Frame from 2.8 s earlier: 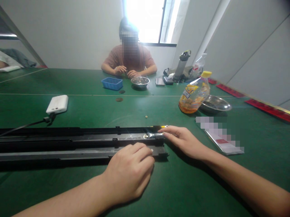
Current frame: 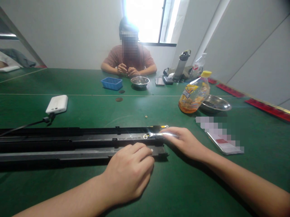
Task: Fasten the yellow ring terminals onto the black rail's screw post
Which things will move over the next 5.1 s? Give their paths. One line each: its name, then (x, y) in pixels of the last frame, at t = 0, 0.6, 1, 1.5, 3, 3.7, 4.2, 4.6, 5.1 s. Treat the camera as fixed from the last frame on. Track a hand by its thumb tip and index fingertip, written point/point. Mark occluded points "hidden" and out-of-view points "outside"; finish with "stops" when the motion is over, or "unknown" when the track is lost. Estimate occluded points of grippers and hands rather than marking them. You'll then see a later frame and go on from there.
small silver wrench: (162, 134) (162, 134) (161, 135) (161, 134) (161, 135) (157, 130) (166, 134) (161, 135) (158, 130)
right hand: (162, 135)/(157, 136) (162, 134)/(157, 136) (161, 135)/(156, 136) (161, 134)/(157, 136) (164, 137)/(170, 145) (159, 128)/(164, 132) (168, 133)/(174, 141) (163, 134)/(166, 143) (159, 128)/(165, 134)

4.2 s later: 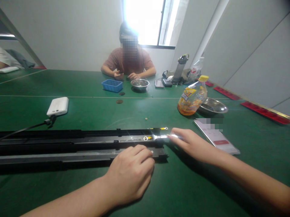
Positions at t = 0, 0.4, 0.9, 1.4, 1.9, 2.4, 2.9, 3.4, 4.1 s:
small silver wrench: (166, 137) (161, 137) (158, 133) (165, 136) (161, 138) (157, 133) (164, 136) (160, 137) (156, 133)
right hand: (168, 135)/(173, 143) (163, 137)/(166, 145) (159, 131)/(165, 136) (166, 133)/(172, 142) (161, 134)/(166, 144) (157, 130)/(165, 134) (163, 132)/(172, 142) (160, 133)/(166, 144) (157, 130)/(164, 135)

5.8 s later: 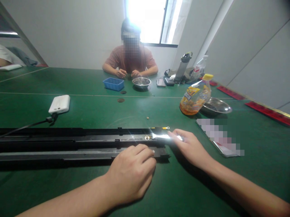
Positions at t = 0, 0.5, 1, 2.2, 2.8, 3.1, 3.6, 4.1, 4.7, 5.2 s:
small silver wrench: (166, 136) (166, 136) (163, 138) (156, 135) (166, 135) (167, 137) (163, 137) (166, 137) (163, 137) (161, 138)
right hand: (169, 132)/(175, 144) (167, 131)/(175, 143) (164, 133)/(169, 145) (157, 134)/(164, 137) (166, 128)/(173, 140) (168, 129)/(174, 141) (164, 131)/(168, 143) (167, 129)/(171, 141) (165, 131)/(166, 141) (164, 134)/(164, 141)

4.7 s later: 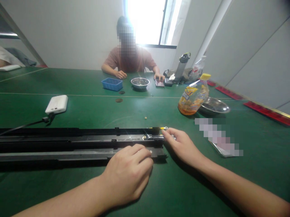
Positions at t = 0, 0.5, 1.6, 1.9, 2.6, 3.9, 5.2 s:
small silver wrench: (160, 137) (158, 137) (155, 138) stops
right hand: (162, 130)/(163, 141) (161, 134)/(161, 140) (165, 142)/(155, 138) stops

